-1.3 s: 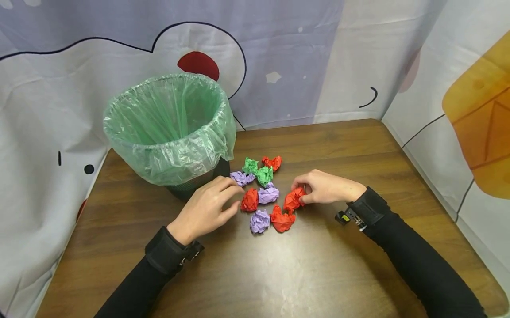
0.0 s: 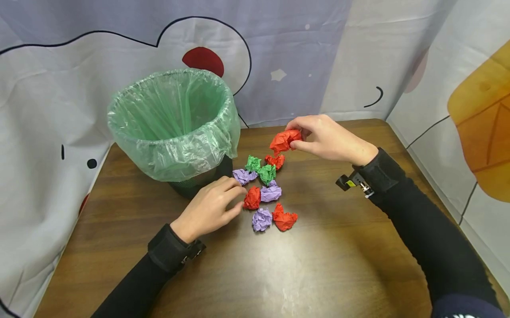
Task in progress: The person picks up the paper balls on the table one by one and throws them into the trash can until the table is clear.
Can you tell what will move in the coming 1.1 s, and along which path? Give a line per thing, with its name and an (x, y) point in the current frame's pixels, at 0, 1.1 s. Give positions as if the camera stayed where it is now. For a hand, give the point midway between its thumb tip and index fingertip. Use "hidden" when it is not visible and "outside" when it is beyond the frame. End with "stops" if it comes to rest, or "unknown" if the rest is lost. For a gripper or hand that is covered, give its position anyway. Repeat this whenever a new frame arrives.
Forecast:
red crumpled paper ball: (285, 140) (236, 84)
right hand: (285, 141) (240, 85)

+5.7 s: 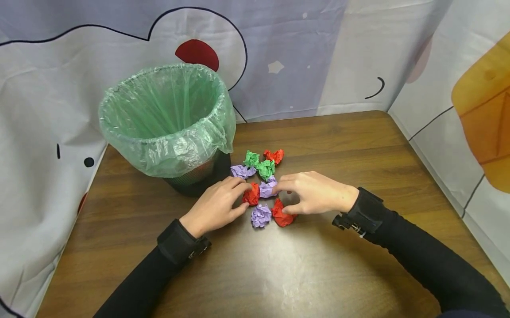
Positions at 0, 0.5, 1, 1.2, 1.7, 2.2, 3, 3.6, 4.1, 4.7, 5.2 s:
red crumpled paper ball: (252, 194) (252, 194) (252, 198) (251, 199) (247, 199) (245, 197) (250, 196) (244, 186) (226, 171) (165, 122) (149, 110)
left hand: (247, 195) (255, 192) (253, 196) (253, 196) (248, 196) (246, 193) (251, 192) (244, 182) (226, 166) (168, 117) (148, 104)

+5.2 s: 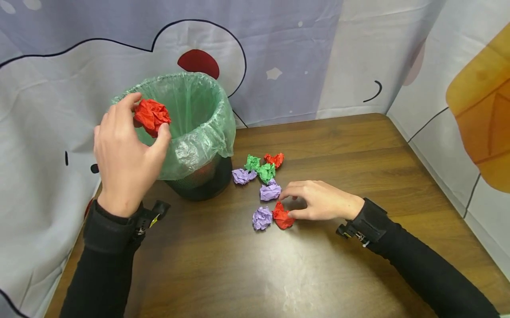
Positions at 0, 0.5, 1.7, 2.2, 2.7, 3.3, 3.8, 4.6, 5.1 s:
left hand: (152, 111) (163, 121) (206, 158) (227, 176) (236, 188) (244, 204) (248, 214) (248, 219) (248, 219)
right hand: (281, 207) (281, 208) (281, 209) (281, 208) (281, 208) (281, 209) (279, 210) (275, 216) (276, 217)

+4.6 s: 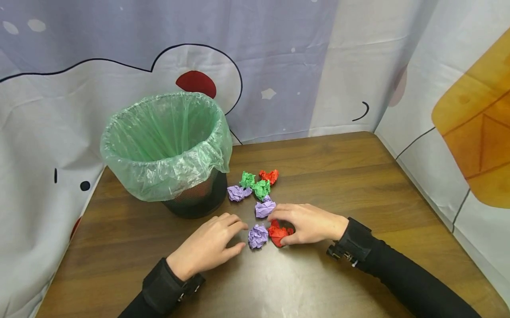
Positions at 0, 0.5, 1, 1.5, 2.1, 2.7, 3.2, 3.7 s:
red crumpled paper ball: (279, 234) (280, 233) (280, 231) (283, 222) (278, 199) (267, 170) (257, 145) (238, 122)
right hand: (271, 232) (271, 232) (274, 232) (275, 223) (272, 201) (261, 172) (250, 148) (233, 124)

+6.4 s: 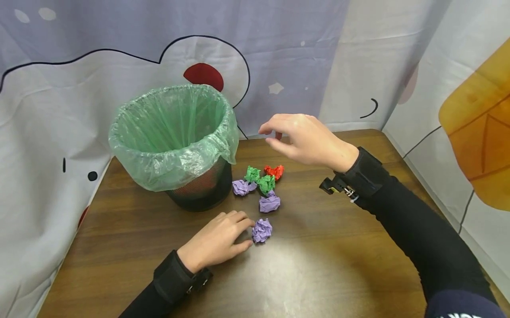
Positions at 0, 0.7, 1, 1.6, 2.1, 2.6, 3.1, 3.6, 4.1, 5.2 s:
purple crumpled paper ball: (262, 231) (262, 231) (262, 231) (262, 231) (262, 231) (262, 231) (261, 234) (261, 236) (259, 228) (239, 184)

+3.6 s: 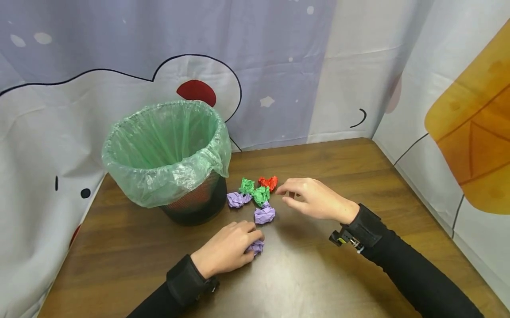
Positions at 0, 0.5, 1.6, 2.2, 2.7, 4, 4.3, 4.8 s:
purple crumpled paper ball: (256, 246) (254, 238) (231, 196) (205, 180) (181, 161) hidden hidden hidden
left hand: (256, 243) (255, 236) (228, 196) (199, 181) (175, 161) (153, 141) (158, 146) (181, 165)

